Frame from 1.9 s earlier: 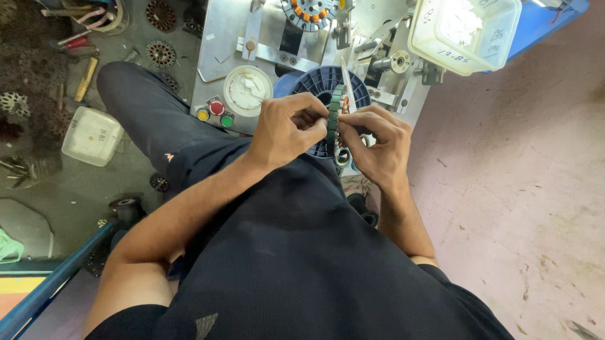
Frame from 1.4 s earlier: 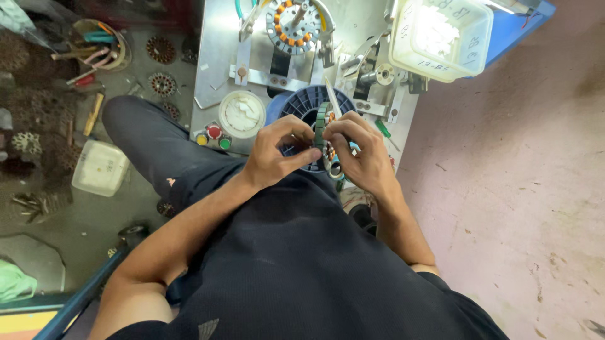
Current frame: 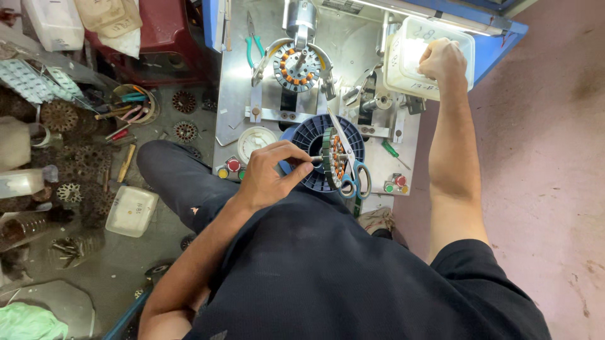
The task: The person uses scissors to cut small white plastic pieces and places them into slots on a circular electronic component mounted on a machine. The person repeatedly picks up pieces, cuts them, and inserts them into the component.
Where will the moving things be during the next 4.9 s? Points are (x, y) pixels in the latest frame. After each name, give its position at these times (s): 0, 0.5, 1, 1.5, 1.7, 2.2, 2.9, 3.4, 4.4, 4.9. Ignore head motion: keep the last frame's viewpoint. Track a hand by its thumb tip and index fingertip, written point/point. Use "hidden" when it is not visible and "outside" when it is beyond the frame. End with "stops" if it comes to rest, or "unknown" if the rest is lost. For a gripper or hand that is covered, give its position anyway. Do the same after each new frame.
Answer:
green stator with copper coils and shaft: (333, 158) (331, 158) (328, 160) (328, 160) (328, 160) (328, 160) (328, 160) (328, 160) (328, 160) (320, 164)
blue-handled scissors: (350, 158) (350, 158) (350, 158) (351, 164) (351, 159) (337, 188) (333, 189) (349, 168) (325, 148) (325, 148)
small white plastic piece: hidden hidden (352, 167) (331, 172) (327, 162) (314, 128) (310, 128) (322, 141) (332, 186) (329, 149)
left hand: (315, 163)/(312, 157) (310, 162)/(309, 153) (344, 178)/(351, 162) (334, 177)/(338, 160) (332, 167)/(329, 152) (316, 131)/(312, 121) (314, 133)/(309, 123) (327, 152)/(321, 132) (324, 191)/(325, 186) (334, 192)/(322, 130)
right hand: (419, 69)/(422, 59) (444, 49)/(436, 43) (349, 172)/(358, 169) (347, 190)/(362, 175) (355, 186)/(364, 174) (330, 227)/(333, 205) (326, 222)/(329, 205) (349, 182)/(360, 172) (333, 190)/(335, 186) (334, 157)/(334, 145)

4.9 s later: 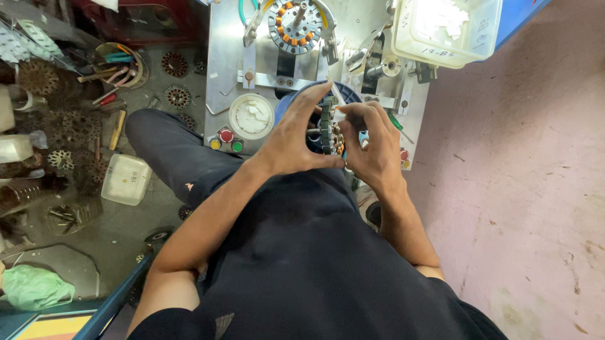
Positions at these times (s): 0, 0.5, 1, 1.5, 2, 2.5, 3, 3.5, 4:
green stator with copper coils and shaft: (329, 128) (322, 130) (326, 123) (325, 127) (323, 132) (321, 132) (328, 124) (337, 118) (339, 128)
small white plastic piece: (337, 113) (336, 118) (334, 123) (332, 127) hidden hidden hidden hidden hidden
left hand: (340, 161)/(331, 92) (340, 161)/(329, 99) (325, 146)/(318, 123) (317, 130)/(320, 125) (314, 132)/(316, 128) (314, 133)/(316, 130) (315, 128)/(315, 118) (321, 122)/(336, 100) (338, 112)/(342, 85)
right hand: (342, 123)/(344, 109) (333, 131)/(329, 121) (333, 130)/(335, 124) (338, 130)/(339, 122) (331, 132)/(331, 129) (331, 131)/(331, 128) (463, 29)/(459, 19) unknown

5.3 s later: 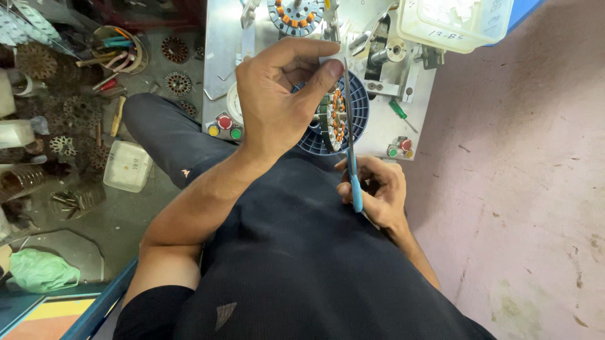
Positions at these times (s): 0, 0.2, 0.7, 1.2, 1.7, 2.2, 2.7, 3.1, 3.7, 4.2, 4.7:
green stator with copper coils and shaft: (333, 118) (333, 118) (333, 118) (333, 118) (333, 118) (333, 118) (333, 118) (324, 115) (317, 115) (322, 112) (325, 115)
blue-handled scissors: (352, 151) (351, 149) (356, 151) (351, 112) (320, 82) stops
small white plastic piece: (332, 60) (333, 59) (335, 61) (343, 101) (349, 135) (347, 127) (333, 128) (332, 105) hidden hidden (332, 115)
left hand: (338, 66)/(334, 49) (336, 66)/(332, 49) (337, 70)/(334, 55) (339, 98)/(337, 93) (347, 135)/(341, 126) (338, 134)/(338, 129) (328, 130)/(328, 122) (336, 156)/(327, 76) (329, 148)/(321, 84) (325, 134)/(319, 110) (316, 117)/(320, 112)
right hand: (337, 184)/(341, 167) (336, 180)/(340, 164) (342, 179)/(348, 166) (345, 148)/(352, 133) (356, 144)/(361, 141) (352, 131)/(358, 125) (336, 130)/(339, 117) (337, 107)/(339, 96) (329, 118)/(322, 108) (334, 112)/(334, 105) (338, 116)/(339, 107)

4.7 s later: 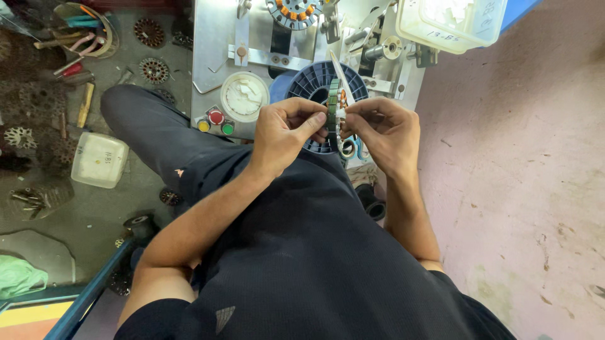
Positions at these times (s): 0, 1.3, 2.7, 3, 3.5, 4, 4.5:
green stator with copper coils and shaft: (335, 115) (337, 116) (342, 109) (351, 108) (363, 117) stops
blue-handled scissors: (347, 94) (347, 94) (347, 94) (347, 94) (347, 94) (387, 110) (385, 113)
small white plastic piece: hidden hidden hidden hidden outside (367, 111) (348, 74)
left hand: (324, 116)/(328, 111) (326, 117)/(328, 113) (322, 119)/(323, 108) (315, 107)/(314, 96) (350, 100)/(347, 82) (371, 118)/(371, 100) (353, 81)/(351, 64)
right hand: (347, 116)/(348, 107) (345, 117)/(344, 115) outside (442, 6)/outside outside (370, 135)/(381, 126) (375, 144)/(379, 133)

